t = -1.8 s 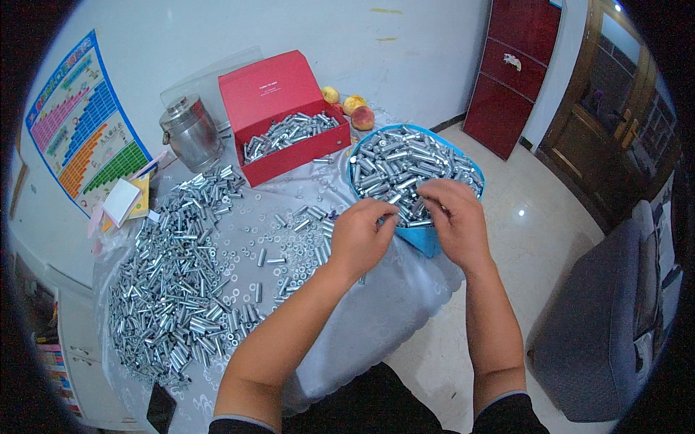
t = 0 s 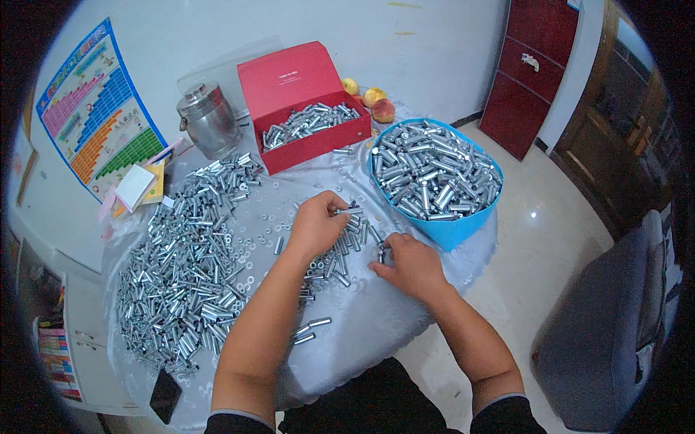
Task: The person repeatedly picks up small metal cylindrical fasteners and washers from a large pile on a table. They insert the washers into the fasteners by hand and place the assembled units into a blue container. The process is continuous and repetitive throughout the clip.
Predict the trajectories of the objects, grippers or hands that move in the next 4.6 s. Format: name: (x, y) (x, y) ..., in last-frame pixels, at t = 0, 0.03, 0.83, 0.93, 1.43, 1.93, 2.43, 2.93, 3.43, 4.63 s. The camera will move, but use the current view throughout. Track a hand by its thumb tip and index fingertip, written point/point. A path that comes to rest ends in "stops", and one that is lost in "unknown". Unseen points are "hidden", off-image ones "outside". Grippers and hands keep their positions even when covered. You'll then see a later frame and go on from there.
handful of silver anchor bolts: (347, 212) (346, 211) (376, 232) (376, 232) (349, 201) (295, 140) (288, 135) hidden hidden hidden
left hand: (346, 218)/(342, 211) (344, 218)/(340, 212) (363, 236)/(362, 225) (362, 234)/(361, 224) (346, 212)/(347, 197) (293, 147)/(293, 141) (275, 139)/(271, 130) (254, 198)/(254, 192) (247, 240)/(245, 231) (232, 260)/(230, 253)
right hand: (381, 262)/(394, 252) (381, 263)/(394, 252) (388, 248)/(390, 240) (386, 248)/(391, 242) (355, 213)/(359, 207) (301, 143)/(301, 147) (308, 123)/(306, 119) (290, 184)/(289, 186) (290, 236)/(288, 231) (278, 238)/(280, 230)

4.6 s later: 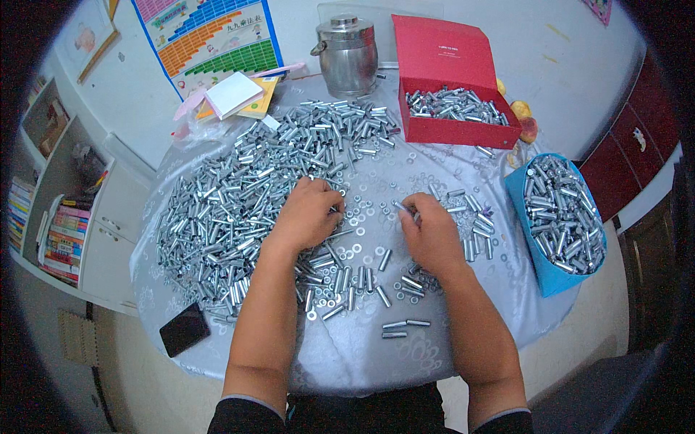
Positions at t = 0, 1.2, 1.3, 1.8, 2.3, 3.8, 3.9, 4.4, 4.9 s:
silver metal sleeve: (404, 209) (400, 204) (400, 204) (403, 199) (403, 199) (376, 224) (375, 229) (370, 231) (368, 228)
threaded silver bolt: hidden (382, 203) (383, 202) (386, 199) (403, 199) (380, 222) (379, 227) (373, 231) (370, 228)
left hand: (337, 216)/(337, 207) (371, 206)/(369, 203) (371, 206)/(371, 203) (370, 204)/(370, 200) (394, 209)/(402, 190) (366, 230)/(368, 221) (364, 236)/(368, 226) (357, 238)/(363, 230) (353, 235)/(360, 227)
right hand: (405, 216)/(409, 207) (410, 207)/(402, 199) (410, 207)/(402, 199) (408, 209)/(408, 196) (412, 203)/(412, 196) (426, 243)/(428, 237) (421, 236)/(424, 230) (395, 225)/(393, 223) (385, 229)/(382, 223)

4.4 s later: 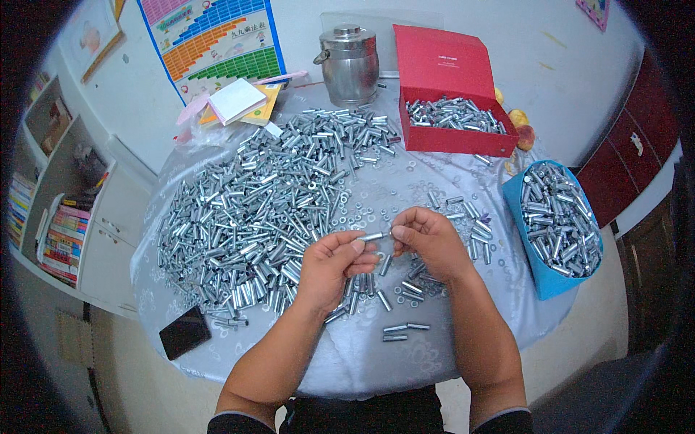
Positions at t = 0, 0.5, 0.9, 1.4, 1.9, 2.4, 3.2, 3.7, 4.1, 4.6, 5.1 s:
silver metal sleeve: (371, 237) (370, 233) (336, 218) (327, 216) (354, 226) (367, 233) (354, 226) (362, 231) (362, 231) (365, 234) (373, 240)
threaded silver bolt: (375, 237) (372, 233) (339, 216) (330, 213) (358, 224) (370, 232) (358, 224) (366, 230) (366, 230) (369, 233) (376, 239)
small metal washer: hidden hidden hidden hidden (387, 223) (381, 231) (364, 221) (371, 228) (371, 228) (375, 231) (385, 237)
left hand: (358, 243)/(364, 236) (355, 240)/(361, 233) (325, 224)/(331, 217) (315, 223)/(319, 215) (339, 233)/(344, 225) (349, 239)/(356, 233) (337, 234)/(344, 227) (346, 237)/(353, 231) (346, 237)/(354, 230) (349, 240)/(355, 235) (358, 244)/(363, 238)
right hand: (396, 230)/(394, 228) (386, 235)/(383, 229) (406, 225)/(408, 220) (363, 229)/(364, 226) (391, 218)/(389, 219) (389, 230)/(385, 230) (411, 244)/(410, 239) (411, 281)/(408, 269) (402, 298)/(402, 284) (397, 248)/(402, 235) (394, 240)/(392, 234)

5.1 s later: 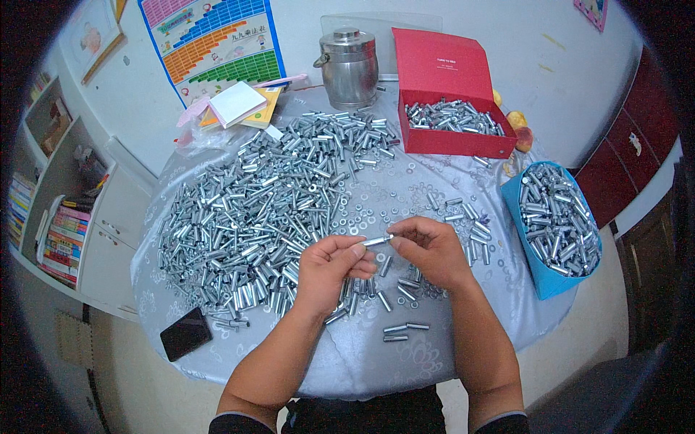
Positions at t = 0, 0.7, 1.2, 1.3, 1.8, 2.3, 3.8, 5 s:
silver metal sleeve: (374, 242) (377, 242) (376, 241) (374, 239) (373, 241) (376, 244) (392, 221) (431, 133)
threaded silver bolt: (377, 241) (380, 242) (379, 241) (377, 238) (376, 241) (380, 245) (396, 221) (433, 133)
small metal washer: (386, 239) (390, 240) (388, 239) (386, 237) (385, 239) (389, 243) (405, 221) (441, 133)
small hex nut: (391, 237) (395, 239) (392, 238) (391, 236) (390, 238) (394, 243) (410, 221) (444, 134)
left hand: (358, 246)/(364, 240) (364, 248)/(368, 240) (362, 247)/(366, 239) (359, 246)/(363, 238) (359, 247)/(363, 240) (366, 250)/(369, 241) (379, 227)/(381, 218) (420, 133)/(423, 129)
right hand: (394, 242)/(393, 236) (393, 237)/(394, 241) (392, 236)/(393, 243) (390, 240)/(392, 245) (394, 235)/(393, 240) (395, 239)/(394, 240) (407, 222)/(403, 224) (448, 136)/(441, 134)

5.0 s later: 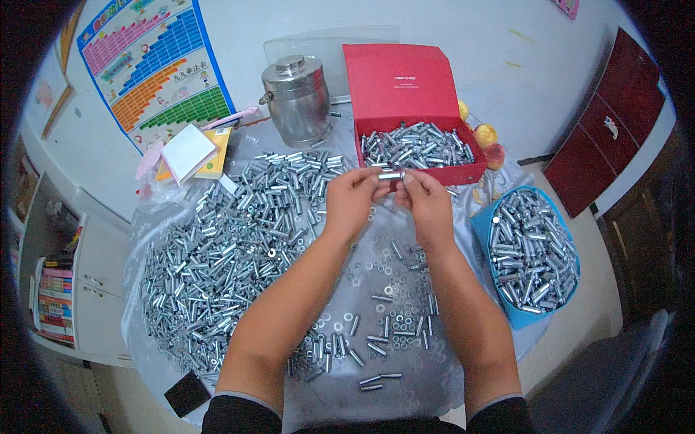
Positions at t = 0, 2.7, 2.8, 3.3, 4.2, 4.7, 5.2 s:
silver metal sleeve: hidden (315, 286) (290, 281) (274, 280) (338, 296) (341, 299) (346, 304)
left hand: (377, 178)/(381, 171) (314, 294)/(314, 286) (289, 288)/(290, 281) (273, 287)/(274, 280) (326, 300)/(339, 286) (326, 303)/(345, 282) (332, 308)/(350, 286)
right hand: (408, 178)/(401, 174) (383, 314)/(383, 307) (361, 314)/(362, 306) (317, 299)/(314, 287) (378, 278)/(377, 265) (369, 280)/(371, 268) (372, 280)/(371, 267)

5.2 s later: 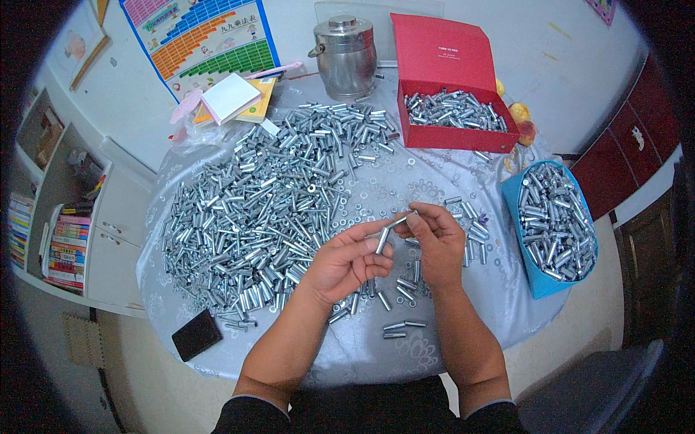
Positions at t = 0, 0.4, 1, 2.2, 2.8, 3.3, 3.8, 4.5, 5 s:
silver metal sleeve: (382, 241) (386, 246) (371, 226) (357, 214) (379, 229) (383, 233) (379, 229) (402, 230) (405, 227)
threaded silver bolt: (403, 219) (410, 219) (397, 223) (360, 211) (382, 227) (385, 231) (381, 226) (405, 229) (409, 226)
small metal washer: hidden hidden hidden hidden (392, 220) (390, 227) (387, 221) (412, 227) (414, 224)
left hand: (370, 242)/(388, 224) (372, 246)/(388, 230) (362, 225)/(369, 221) (356, 224)/(356, 212) (373, 241)/(376, 226) (375, 242)/(379, 230) (366, 235)/(374, 227) (386, 234)/(394, 232) (388, 233)/(397, 230)
right hand: (411, 218)/(410, 207) (421, 214)/(417, 205) (407, 223)/(409, 215) (392, 229)/(399, 220) (397, 219)/(395, 218) (394, 223)/(393, 224) (390, 221)/(389, 222) (417, 229)/(415, 227) (431, 244)/(434, 238)

